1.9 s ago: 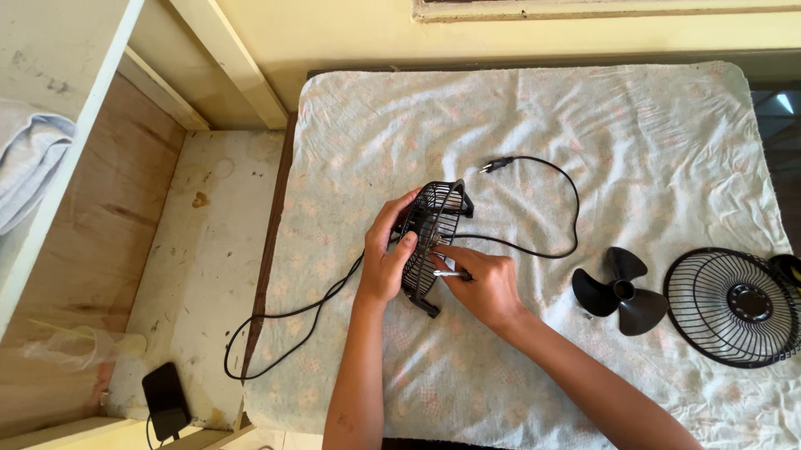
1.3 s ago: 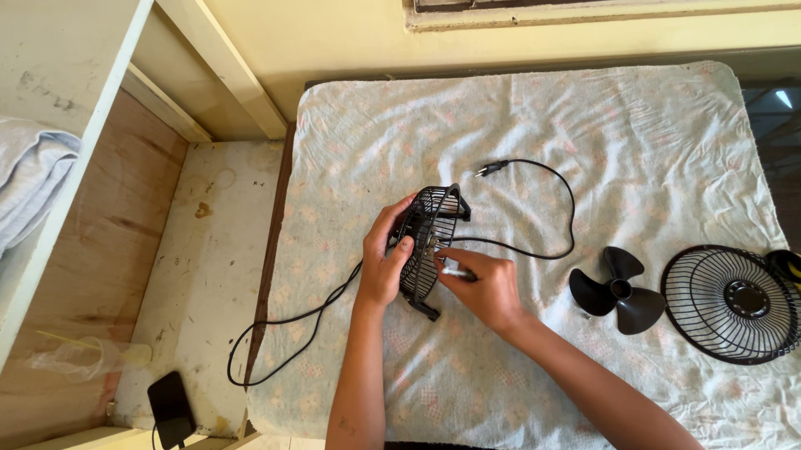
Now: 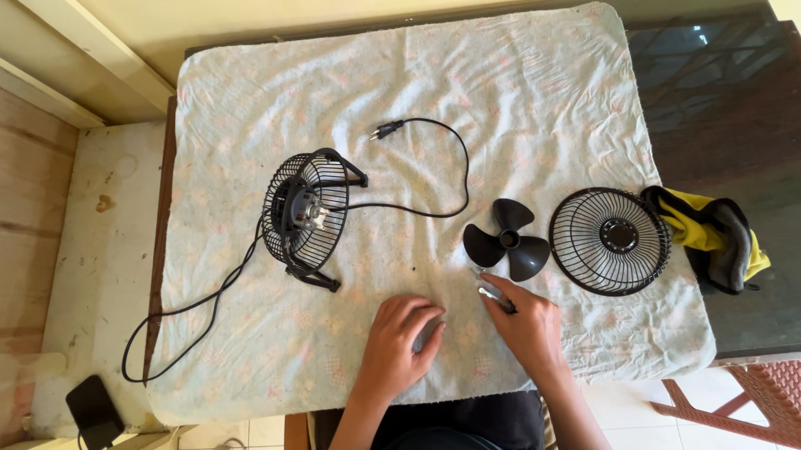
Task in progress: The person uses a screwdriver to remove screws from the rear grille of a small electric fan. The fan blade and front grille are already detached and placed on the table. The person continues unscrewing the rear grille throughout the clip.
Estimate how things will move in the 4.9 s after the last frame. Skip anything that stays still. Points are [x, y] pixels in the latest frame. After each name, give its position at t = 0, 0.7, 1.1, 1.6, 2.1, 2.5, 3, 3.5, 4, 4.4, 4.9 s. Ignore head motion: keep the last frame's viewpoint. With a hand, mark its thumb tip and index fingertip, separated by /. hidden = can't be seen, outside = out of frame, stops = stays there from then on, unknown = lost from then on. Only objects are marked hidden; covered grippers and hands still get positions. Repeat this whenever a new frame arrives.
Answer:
black-handled screwdriver: [496, 297] [516, 249] [527, 230] [477, 226] [369, 211] [357, 212] [356, 207] [357, 210] [356, 209] [355, 210] [357, 215]
black four-bladed fan propeller: [508, 239] [505, 241] [521, 220] [526, 226] stops
left hand: [442, 327]/[438, 314] [441, 326]/[441, 313] [438, 326]/[439, 315] [410, 313]/[411, 304] [301, 193]/[289, 151] [299, 201]/[300, 167] [298, 196]/[302, 162] stops
right hand: [483, 296]/[486, 272] [506, 253]/[521, 231] [520, 231]/[540, 220] [471, 229]/[468, 193] [370, 221]/[354, 202] [360, 226]/[340, 211] [361, 211]/[342, 207] [361, 213]/[342, 207] [361, 214]/[342, 206] [363, 213]/[342, 208] [360, 207]/[336, 216]

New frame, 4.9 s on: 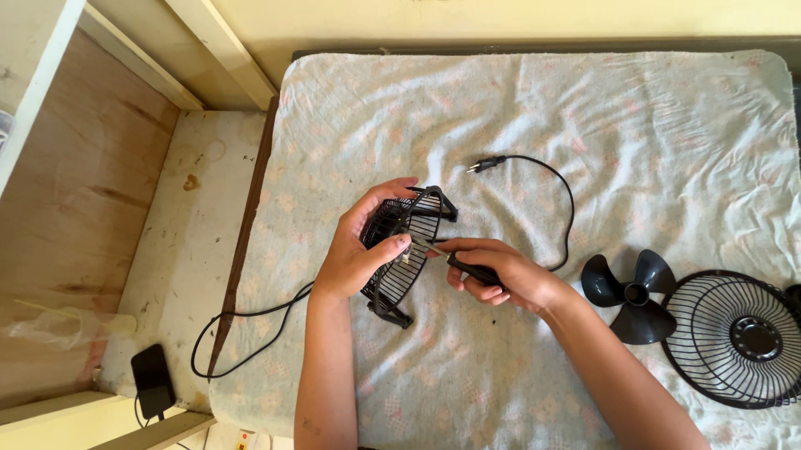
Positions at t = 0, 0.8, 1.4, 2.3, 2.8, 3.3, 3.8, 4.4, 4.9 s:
black-handled screwdriver: [456, 260] [453, 257] [453, 258] [440, 258] [453, 263] [454, 263] [452, 258] [458, 261] [433, 250]
right hand: [462, 253]/[430, 255] [446, 269]/[432, 239] [461, 247]/[442, 246] [443, 271]/[433, 242] [461, 268]/[432, 248] [459, 250]/[430, 264] [451, 263]/[446, 239] [464, 253]/[436, 250] [455, 273]/[438, 243]

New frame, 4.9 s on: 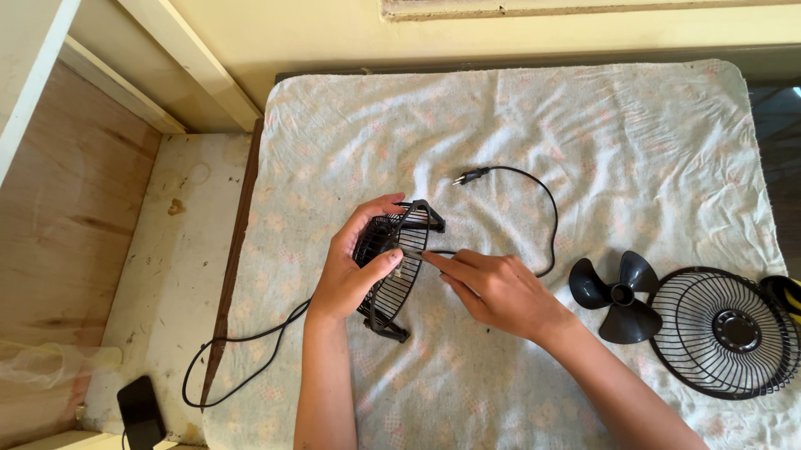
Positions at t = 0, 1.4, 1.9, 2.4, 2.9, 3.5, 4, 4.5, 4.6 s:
black-handled screwdriver: [425, 260] [442, 271] [446, 268] [431, 259] [448, 261] stops
right hand: [448, 281]/[430, 253] [438, 290]/[427, 257] [451, 253]/[423, 274] [445, 278]/[435, 256] [453, 244]/[428, 250] [444, 272]/[431, 253] [445, 252]/[437, 242] [449, 253]/[430, 277] [446, 256]/[428, 270]

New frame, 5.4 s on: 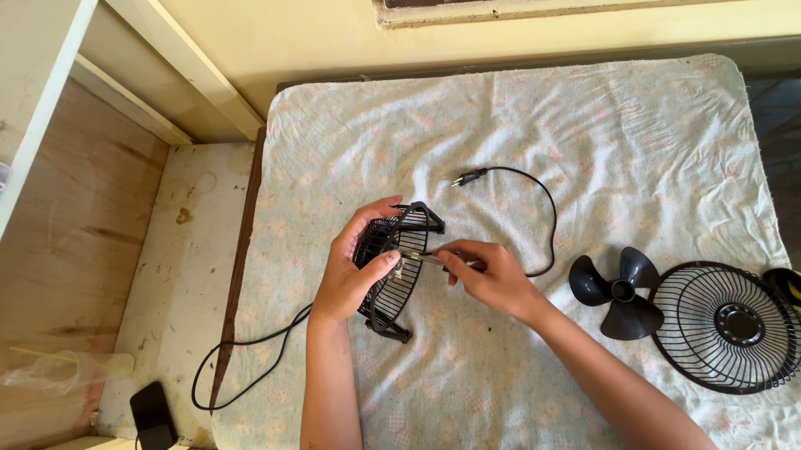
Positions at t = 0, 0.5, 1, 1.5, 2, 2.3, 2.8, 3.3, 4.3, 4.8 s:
black-handled screwdriver: [446, 265] [444, 266] [428, 260] [445, 272] [444, 257] [447, 266] stops
right hand: [438, 255]/[431, 249] [444, 265]/[427, 272] [443, 278]/[431, 257] [450, 258]/[427, 277] [451, 276]/[430, 254] [442, 283]/[428, 242] [455, 247]/[435, 258] [442, 278]/[431, 256] [452, 255]/[430, 270] [444, 281]/[435, 258]

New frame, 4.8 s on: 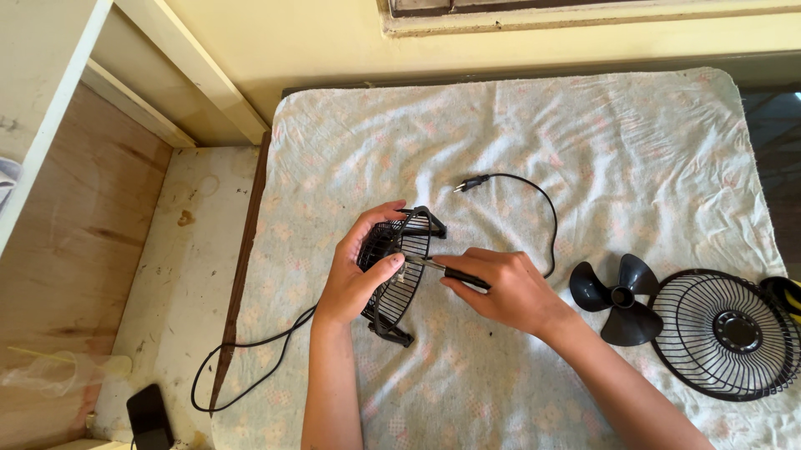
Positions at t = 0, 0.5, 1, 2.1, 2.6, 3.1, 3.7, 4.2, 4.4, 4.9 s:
black-handled screwdriver: [448, 270] [451, 273] [431, 264] [449, 274] stops
right hand: [447, 284]/[438, 261] [459, 257]/[434, 281] [450, 284]/[440, 261] [450, 268]/[429, 275] [444, 277]/[437, 251] [455, 276]/[443, 270] [460, 259]/[450, 260] [455, 284]/[441, 262] [452, 286]/[438, 262] [459, 261]/[448, 292]

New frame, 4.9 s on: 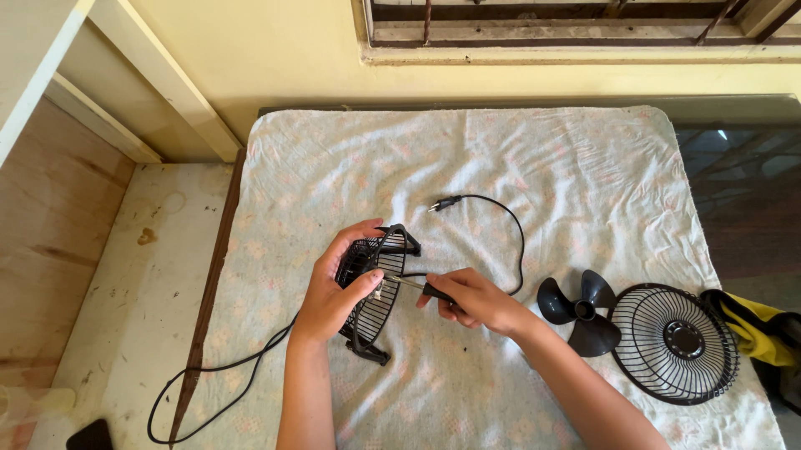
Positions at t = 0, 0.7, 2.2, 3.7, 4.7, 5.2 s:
right hand: [432, 276]/[422, 307] [419, 296]/[417, 269] [434, 267]/[409, 293] [430, 278]/[409, 298] [425, 292]/[420, 279] [425, 282]/[407, 297]

